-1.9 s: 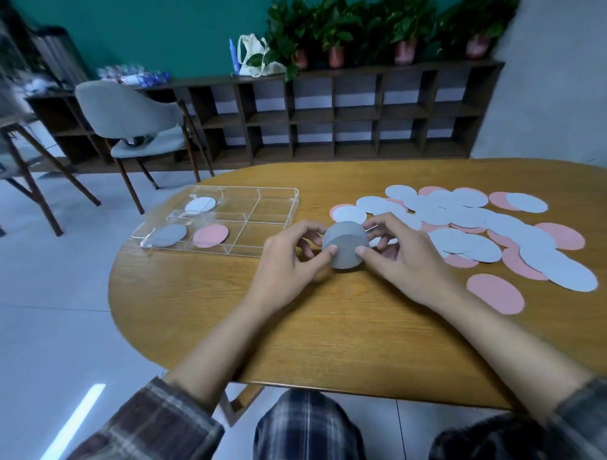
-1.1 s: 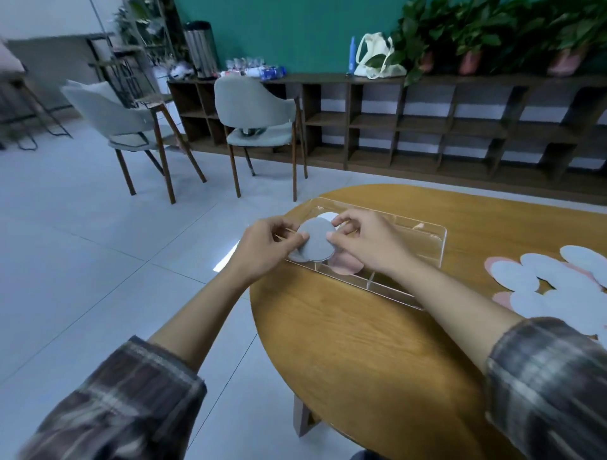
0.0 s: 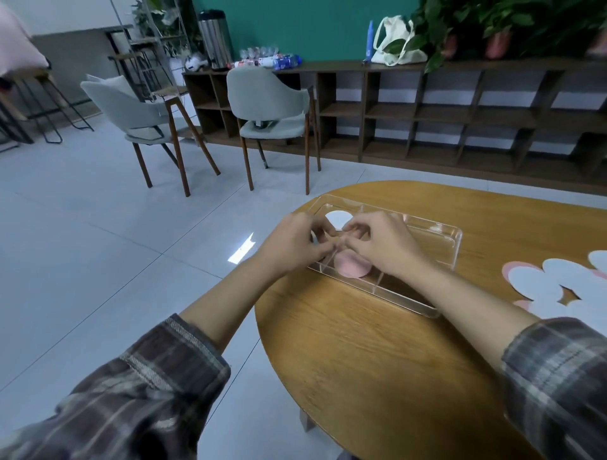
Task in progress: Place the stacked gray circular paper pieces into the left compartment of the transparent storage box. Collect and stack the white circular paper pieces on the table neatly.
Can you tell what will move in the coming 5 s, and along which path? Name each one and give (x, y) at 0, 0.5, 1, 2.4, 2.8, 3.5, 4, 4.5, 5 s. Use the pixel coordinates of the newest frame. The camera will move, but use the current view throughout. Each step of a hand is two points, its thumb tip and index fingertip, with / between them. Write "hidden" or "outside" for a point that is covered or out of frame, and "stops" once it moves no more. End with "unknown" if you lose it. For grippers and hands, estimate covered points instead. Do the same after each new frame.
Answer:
white paper circle: hidden hidden hidden hidden hidden (606, 329) outside outside hidden
left hand: (338, 243)/(332, 239) (515, 303)/(509, 288) outside/(588, 315) (606, 306)/(590, 315) outside/(596, 307) (604, 347)/(597, 326) (594, 298)/(592, 302) (604, 301)/(606, 299) outside
right hand: (345, 238)/(343, 232) (547, 302)/(540, 287) outside outside outside outside outside outside outside

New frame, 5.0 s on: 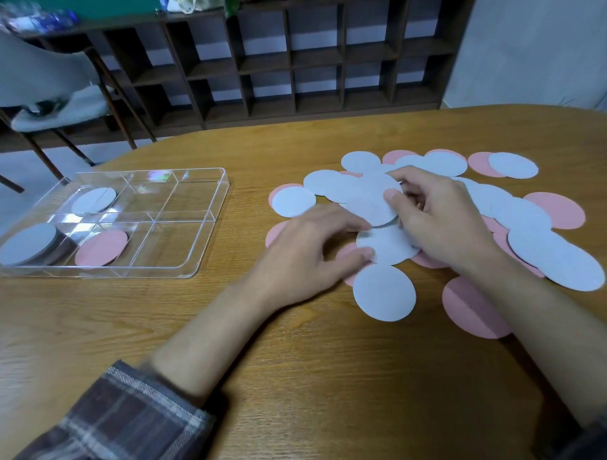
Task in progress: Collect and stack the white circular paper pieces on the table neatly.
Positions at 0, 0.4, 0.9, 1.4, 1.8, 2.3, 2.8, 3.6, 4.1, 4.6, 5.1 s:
stack of white paper circles: (374, 199) (379, 198) (367, 204) (351, 216) (365, 208) (362, 211) (351, 218) (361, 212) (361, 212) (351, 212) (355, 217)
white paper circle: (384, 292) (384, 292) (384, 292) (384, 292) (381, 290) (364, 269) (347, 220) hidden hidden hidden hidden
white paper circle: (293, 201) (293, 201) (293, 201) (293, 201) (293, 201) (293, 201) (294, 203) (295, 207) (304, 203) (343, 214) hidden
white paper circle: (381, 244) (363, 251) (333, 240) (349, 218) hidden hidden hidden hidden hidden hidden hidden
left hand: (366, 250)/(363, 229) (371, 267)/(358, 246) (350, 238)/(344, 239) (327, 205)/(322, 208) (381, 297)/(376, 257) (357, 250)/(354, 242) (330, 210)/(324, 206) (307, 215)/(293, 195) (289, 178)/(289, 194) (324, 206)/(326, 203) (336, 209)/(336, 212)
right hand: (391, 190)/(380, 180) (396, 188)/(386, 179) (385, 194)/(370, 182) (368, 203)/(354, 199) (380, 201)/(368, 196) (376, 203)/(359, 183) (380, 198)/(353, 190) (374, 206)/(359, 188) (373, 207)/(360, 185) (375, 202)/(355, 181) (366, 213)/(353, 184)

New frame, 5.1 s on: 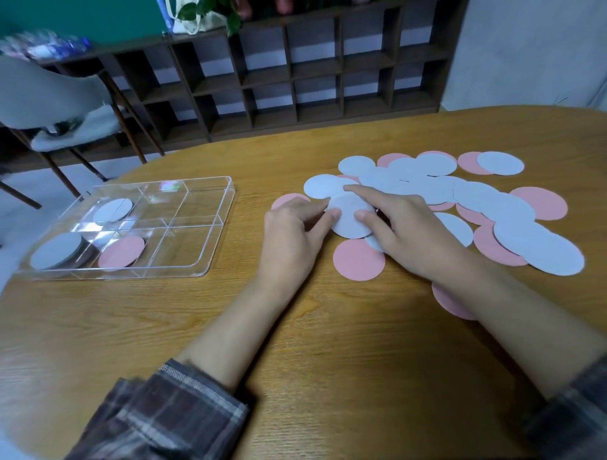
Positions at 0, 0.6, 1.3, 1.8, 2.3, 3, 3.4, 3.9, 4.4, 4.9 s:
stack of white paper circles: (350, 215) (436, 196) (433, 188) (414, 202) (405, 210) (426, 197) (409, 207) (406, 213) (418, 201) (426, 196)
left hand: (332, 209)/(333, 212) (403, 255)/(390, 214) (401, 237)/(394, 235) (377, 207)/(377, 214) (382, 214)/(373, 217) (385, 211)/(374, 221) (379, 210)/(377, 187) (386, 208)/(377, 199) (365, 215)/(355, 216) (365, 194)/(365, 203)
right hand: (360, 211)/(347, 186) (449, 190)/(436, 178) (446, 183)/(436, 168) (434, 194)/(411, 181) (417, 208)/(401, 184) (440, 194)/(427, 171) (434, 196)/(410, 179) (419, 207)/(404, 186) (434, 195)/(423, 174) (440, 188)/(428, 158)

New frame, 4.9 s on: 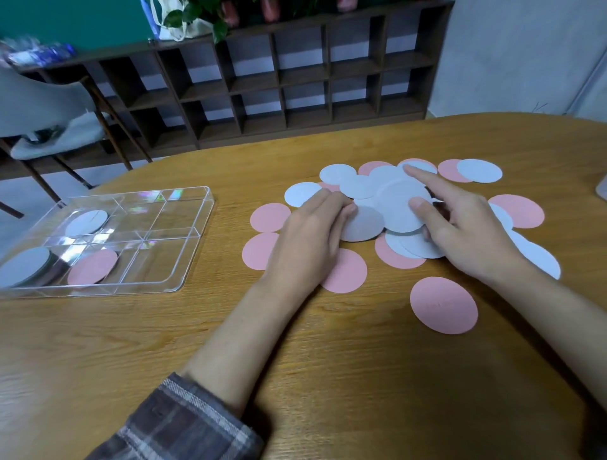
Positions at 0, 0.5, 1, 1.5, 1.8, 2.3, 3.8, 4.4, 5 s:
stack of white paper circles: (403, 206) (382, 221) (394, 213) (400, 208) (381, 219) (381, 223) (383, 222) (394, 213) (375, 222)
white paper circle: (303, 194) (303, 194) (303, 194) (303, 194) (303, 194) (303, 194) (315, 213) (354, 217) (373, 225)
left hand: (342, 205)/(342, 213) (362, 218)/(357, 217) (345, 229)/(334, 210) (340, 204)/(340, 209) (355, 221)/(353, 201) (341, 207)/(344, 200) (329, 223)/(313, 198) (336, 209)/(345, 189) (359, 224)/(361, 203)
right hand: (416, 198)/(405, 167) (393, 216)/(382, 183) (408, 209)/(399, 184) (414, 205)/(402, 176) (406, 207)/(385, 183) (394, 220)/(383, 201) (397, 219)/(388, 198) (407, 206)/(397, 181) (397, 212)/(381, 184)

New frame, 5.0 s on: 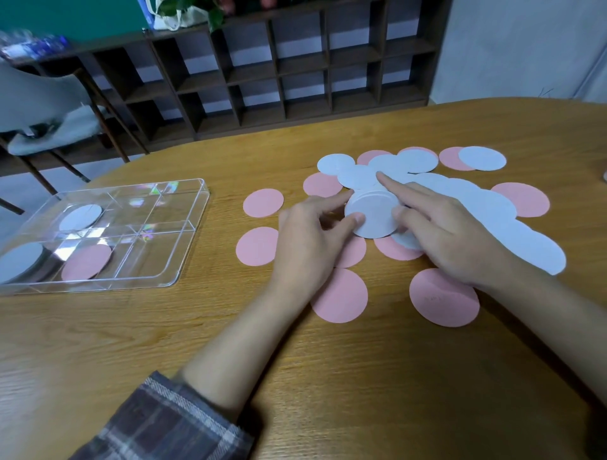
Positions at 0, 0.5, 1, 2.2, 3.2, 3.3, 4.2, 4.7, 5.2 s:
stack of white paper circles: (373, 212) (381, 214) (451, 181) (445, 198) (448, 198) (452, 195) (435, 212) stops
white paper circle: hidden hidden (447, 239) (447, 239) (433, 239) (433, 239) (432, 215) hidden hidden
left hand: (356, 215)/(359, 193) (361, 213)/(357, 184) (390, 249)/(386, 225) (406, 203)/(406, 199) (439, 252)/(425, 203) (438, 257)/(428, 206) (407, 210)/(403, 190) (415, 207)/(403, 191) (411, 214)/(406, 193)
right hand: (396, 202)/(379, 174) (388, 215)/(382, 200) (464, 183)/(456, 171) (457, 201)/(443, 179) (462, 203)/(452, 182) (466, 199)/(455, 178) (455, 208)/(437, 172) (442, 215)/(440, 165) (450, 215)/(440, 191)

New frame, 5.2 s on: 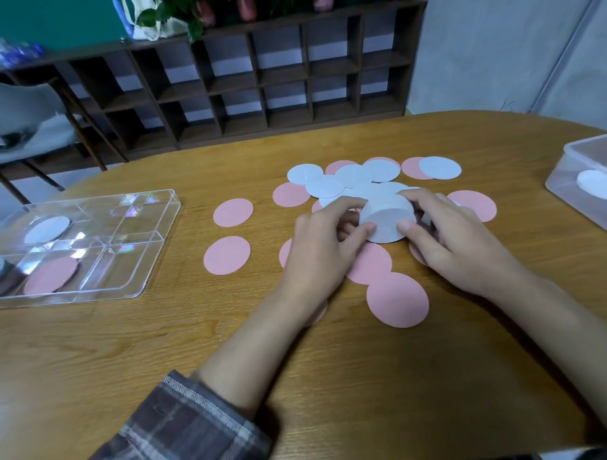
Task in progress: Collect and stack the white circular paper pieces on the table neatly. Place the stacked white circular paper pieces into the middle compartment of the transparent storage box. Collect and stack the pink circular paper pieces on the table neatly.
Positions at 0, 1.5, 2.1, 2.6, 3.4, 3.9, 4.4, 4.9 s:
stack of white paper circles: (387, 218) (164, 255) (59, 211) (90, 218) stops
left hand: (368, 222)/(364, 203) (132, 273)/(125, 256) (18, 216)/(18, 213) (55, 220)/(55, 226) (166, 195)/(166, 182) (358, 211)/(354, 192) (459, 245)/(446, 224) (461, 255)/(444, 220)
right hand: (403, 222)/(395, 200) (172, 261)/(169, 243) (59, 205)/(66, 195) (88, 206)/(100, 203) (205, 200)/(204, 178) (395, 204)/(394, 177) (470, 268)/(474, 226) (465, 263)/(465, 219)

